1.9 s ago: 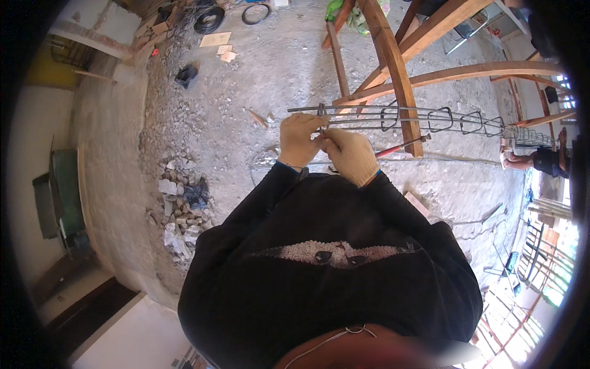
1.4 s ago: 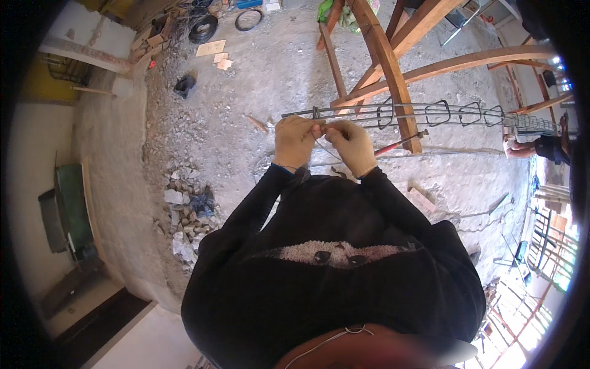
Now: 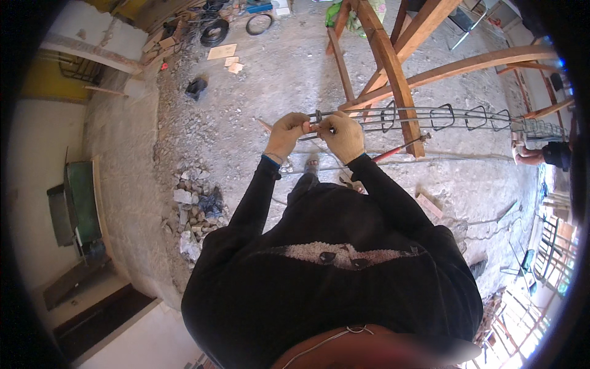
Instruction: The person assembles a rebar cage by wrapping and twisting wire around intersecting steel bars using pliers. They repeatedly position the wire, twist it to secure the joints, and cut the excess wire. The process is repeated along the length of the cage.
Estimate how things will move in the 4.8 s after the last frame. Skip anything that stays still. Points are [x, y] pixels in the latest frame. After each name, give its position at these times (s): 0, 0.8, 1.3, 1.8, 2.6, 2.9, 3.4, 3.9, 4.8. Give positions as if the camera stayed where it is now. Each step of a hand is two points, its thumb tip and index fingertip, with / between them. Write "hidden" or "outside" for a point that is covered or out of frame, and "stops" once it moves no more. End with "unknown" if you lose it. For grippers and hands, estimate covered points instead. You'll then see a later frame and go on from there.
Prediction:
thin tie wire: [313, 127] [294, 127] [310, 135] [317, 138] [321, 164] [314, 154] [314, 138] [313, 139] [316, 146]
left hand: [308, 124]/[306, 118] [267, 130]/[269, 135] [304, 126]/[303, 135] [308, 146]/[305, 154] [333, 185]/[325, 183] [315, 162]/[309, 152] [307, 140]/[314, 129] [306, 140]/[318, 129] [316, 146]/[330, 125]
right hand: [321, 129]/[323, 126] [321, 129]/[323, 127] [325, 127]/[326, 126] [334, 129]/[328, 124] [323, 141]/[320, 145] [319, 142]/[317, 147] [314, 137]/[309, 142] [318, 139]/[313, 143] [323, 152]/[321, 156]

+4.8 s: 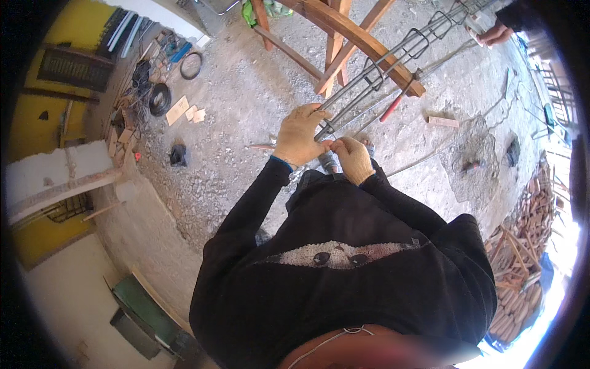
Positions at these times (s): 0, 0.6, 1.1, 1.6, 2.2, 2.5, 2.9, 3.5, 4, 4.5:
thin tie wire: [327, 141] [326, 130] [322, 132] [327, 130] [330, 127] [329, 125] [330, 125] [327, 123] [327, 134] [343, 143]
left hand: [329, 142]/[329, 115] [324, 127]/[324, 116] [322, 129]/[321, 119] [322, 128]/[325, 118] [326, 124]/[325, 118] [324, 124]/[323, 120] [325, 130]/[323, 126] [327, 134]/[325, 126] [329, 139]/[326, 135] [327, 130]/[338, 138]
right hand: [336, 142]/[335, 145] [332, 138]/[329, 140] [322, 136]/[319, 152] [335, 133]/[331, 147] [338, 132]/[335, 135] [339, 124]/[334, 131] [341, 116]/[339, 124] [327, 104]/[327, 112] [331, 141]/[327, 139] [347, 143]/[342, 139]

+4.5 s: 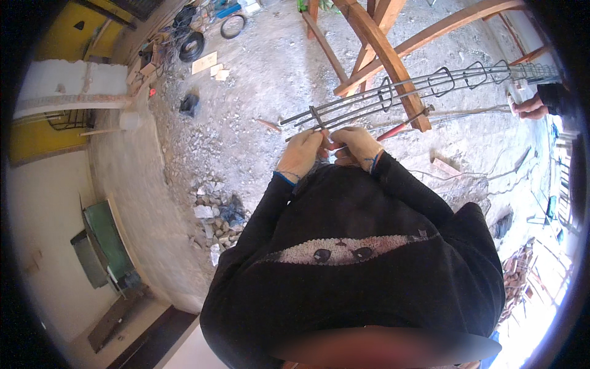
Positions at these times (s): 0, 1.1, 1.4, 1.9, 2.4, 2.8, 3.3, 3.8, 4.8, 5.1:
red-handled pliers: [406, 124] [406, 124] [406, 124] [406, 124] [402, 124] [401, 120] [469, 103] [433, 136] [358, 101] [357, 103]
thin tie wire: [330, 149] [321, 138] [322, 152] [348, 145] [292, 109] [205, 121] [251, 127] [215, 115] [226, 37] [224, 31]
left hand: [319, 132]/[328, 143] [313, 143]/[313, 151] [339, 154]/[332, 157] [361, 158]/[355, 126] [323, 127]/[330, 136] [207, 129]/[228, 129] [213, 121]/[225, 111] [227, 123]/[237, 109] [248, 57]/[262, 44] [255, 49]/[271, 39]
right hand: [334, 151]/[332, 145] [327, 133]/[331, 134] [323, 127]/[331, 127] [393, 131]/[389, 130] [387, 129]/[392, 130] [393, 118]/[393, 119] [464, 140]/[475, 116] [466, 137]/[447, 134] [385, 96]/[372, 94] [381, 99]/[371, 97]

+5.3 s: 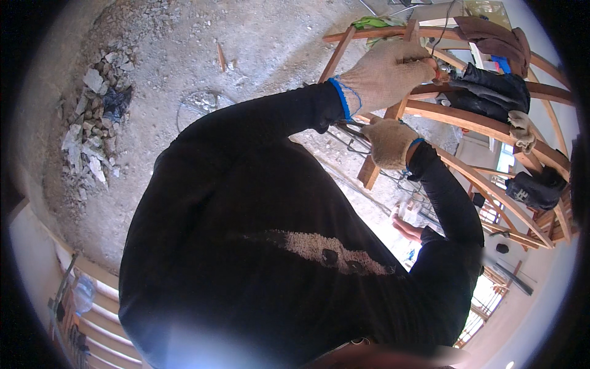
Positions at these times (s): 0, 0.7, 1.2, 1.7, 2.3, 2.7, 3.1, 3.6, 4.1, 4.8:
red-handled pliers: [355, 132] [345, 126] [336, 122] [359, 123] [388, 125] [367, 132] [375, 143] [345, 166] [360, 152] [366, 146]
thin tie wire: [440, 37] [438, 47] [374, 96] [327, 135] [322, 142] [364, 96] [370, 87] [374, 67] [377, 72] [347, 60]
left hand: [432, 72]/[427, 72] [434, 76]/[432, 81] [344, 104]/[370, 87] [352, 138]/[358, 122] [350, 132]/[358, 115] [353, 85]/[342, 107] [369, 80]/[355, 92] [371, 72]/[357, 83] [376, 80]/[365, 89] [354, 68]/[342, 75]
right hand: [375, 146]/[370, 137] [344, 123]/[345, 119] [346, 127]/[349, 129] [355, 133]/[352, 122] [377, 118]/[390, 113] [378, 129]/[407, 120] [396, 154]/[426, 153] [387, 201]/[389, 190] [379, 165]/[407, 176] [381, 161]/[417, 167]

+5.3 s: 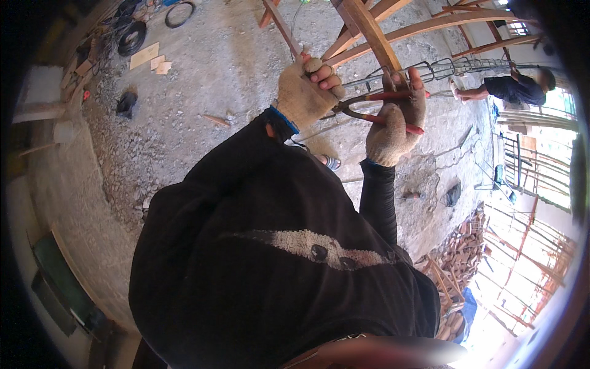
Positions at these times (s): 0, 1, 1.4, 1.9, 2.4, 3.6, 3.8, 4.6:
red-handled pliers: [376, 107] [364, 106] [362, 105] [357, 94] [374, 88] [376, 92] [376, 83] [375, 58]
thin tie wire: [296, 32] [334, 34] [339, 39] [339, 39] [339, 39] [339, 39] [339, 39] hidden
left hand: [306, 53]/[305, 74] [318, 50]/[318, 68] [344, 107]/[362, 79] [348, 106]/[368, 87] [383, 113]/[372, 115] [382, 112]/[381, 107] [385, 110]/[382, 102] [379, 71]/[383, 76]
right hand: [388, 105]/[416, 73] [414, 101]/[409, 92] [428, 90]/[404, 81] [422, 77]/[395, 73] [400, 62]/[395, 61] [401, 54]/[394, 57] [409, 50]/[398, 47] [431, 85]/[431, 83]

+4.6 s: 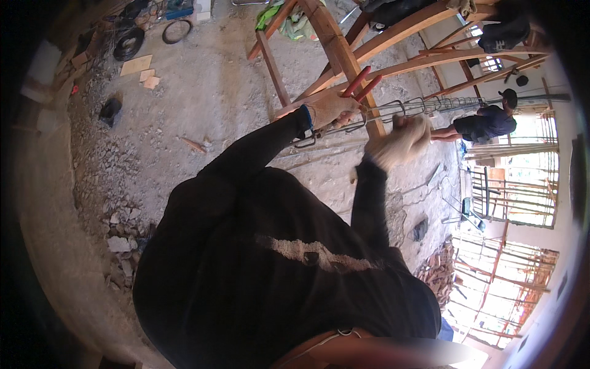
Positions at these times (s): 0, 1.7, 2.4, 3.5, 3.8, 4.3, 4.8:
red-handled pliers: [355, 94] [350, 137] [337, 142] [346, 162] [351, 165] stops
thin tie wire: hidden hidden hidden hidden hidden [374, 131] [362, 140]
left hand: [357, 105]/[361, 110] [358, 169]/[351, 144] [352, 128]/[365, 143] [366, 154]/[373, 166] [360, 147]/[364, 173] [360, 150]/[370, 163] [345, 147]/[358, 163]
right hand: [403, 115]/[403, 114] [397, 111]/[390, 119] [411, 148]/[385, 140] [369, 185]/[361, 180] [377, 170]/[366, 164] [371, 180]/[361, 171] [363, 185]/[356, 181]

